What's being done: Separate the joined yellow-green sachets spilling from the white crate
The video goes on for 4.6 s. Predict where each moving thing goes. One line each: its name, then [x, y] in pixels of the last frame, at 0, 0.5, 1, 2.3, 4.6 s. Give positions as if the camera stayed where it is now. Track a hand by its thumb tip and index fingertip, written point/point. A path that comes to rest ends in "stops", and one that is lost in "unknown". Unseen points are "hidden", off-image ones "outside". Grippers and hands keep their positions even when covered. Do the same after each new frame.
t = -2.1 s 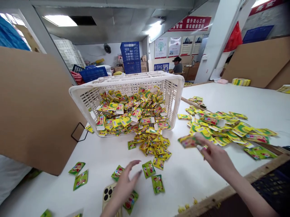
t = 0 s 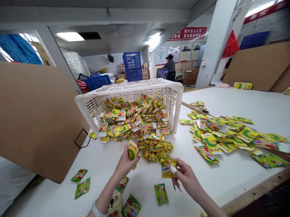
white plastic crate: [131, 110] [131, 110] [131, 110] [131, 110] [126, 114]
small yellow-green carton: [133, 152] [139, 178] outside outside [244, 170]
yellow sachet: [169, 168] [152, 190] [157, 177] [153, 201] hidden
green sachet: [168, 166] [151, 187] [156, 180] [152, 198] hidden
right hand: [168, 166]/[167, 164] [153, 184]/[153, 183] [157, 174]/[156, 168] [160, 195]/[153, 199] [177, 132]/[182, 122]

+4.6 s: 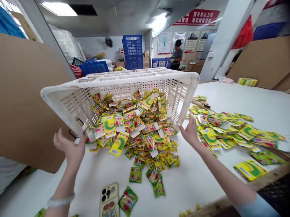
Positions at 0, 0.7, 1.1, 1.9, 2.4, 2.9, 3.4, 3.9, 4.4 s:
small yellow-green carton: hidden [119, 162] [119, 162] [119, 162] [130, 175] [141, 209] outside [216, 151] [232, 157]
yellow sachet: hidden hidden [147, 183] [145, 188] [137, 203] [144, 189] hidden hidden hidden
green sachet: [153, 175] [143, 174] [143, 187] [144, 191] [135, 205] [143, 192] hidden hidden hidden
green sachet: [135, 175] [135, 175] [135, 175] [135, 175] [135, 175] [135, 175] [135, 175] [148, 191] [143, 187]
left hand: [85, 135]/[66, 131] [140, 175]/[144, 174] [140, 183]/[144, 181] [121, 167]/[116, 164] [135, 170]/[135, 167] [158, 212]/[150, 200] outside/[163, 198] [146, 188]/[142, 176] [144, 184]/[144, 180]
right hand: [179, 127]/[185, 117] [161, 167]/[156, 160] [152, 182]/[152, 185] [146, 191]/[143, 183] [142, 203]/[136, 189] [158, 189]/[147, 191] outside [210, 156]/[205, 147] [176, 175]/[166, 175]

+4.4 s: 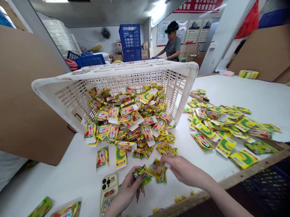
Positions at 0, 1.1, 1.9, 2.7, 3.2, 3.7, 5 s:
small yellow-green carton: [126, 146] [130, 149] [155, 203] hidden hidden hidden hidden
green sachet: [141, 175] [166, 164] [158, 194] hidden hidden hidden hidden
yellow sachet: [156, 169] [166, 162] [159, 196] hidden hidden hidden hidden
green watermelon sachet: [127, 190] [127, 190] [127, 190] [129, 187] [141, 176] [143, 176] [160, 176]
yellow sachet: hidden hidden hidden hidden [148, 170] [144, 174] [159, 178]
yellow sachet: hidden hidden hidden hidden hidden [144, 179] [136, 194]
left hand: [142, 173]/[142, 169] [131, 153]/[132, 148] outside/[163, 184] [131, 187]/[129, 172] [139, 168]/[141, 165] [149, 173]/[147, 168] [117, 161]/[128, 151]
right hand: [173, 165]/[163, 165] [166, 165]/[164, 159] [173, 191]/[165, 196] [193, 150]/[186, 141] [160, 169]/[151, 160] [151, 167]/[150, 173] [165, 180]/[156, 177]

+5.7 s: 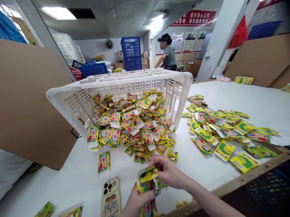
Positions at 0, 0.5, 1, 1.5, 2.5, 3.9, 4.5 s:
small yellow-green carton: [146, 199] [148, 197] [154, 209] [153, 206] hidden hidden hidden
small yellow-green carton: [104, 162] [104, 162] [104, 162] [104, 162] [104, 162] [111, 161] [150, 197]
green watermelon sachet: [149, 175] [155, 185] [158, 200] hidden hidden hidden hidden
yellow sachet: [149, 177] [154, 187] hidden hidden hidden hidden hidden
yellow sachet: [138, 193] [138, 193] [138, 193] [138, 193] [139, 172] [168, 170] hidden
green sachet: [162, 183] [162, 183] [162, 183] [162, 183] [157, 167] [168, 166] hidden
left hand: [159, 191]/[153, 189] [159, 205]/[157, 197] outside/[162, 205] unknown
right hand: [153, 177]/[150, 172] [166, 192]/[150, 190] [167, 196]/[153, 204] [167, 202]/[157, 209] [161, 173]/[157, 171] [171, 169]/[168, 171] [165, 196]/[150, 196]

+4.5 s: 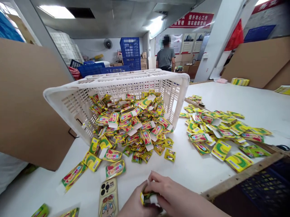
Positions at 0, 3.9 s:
right hand: [163, 196]/[147, 195] [164, 184]/[153, 186]

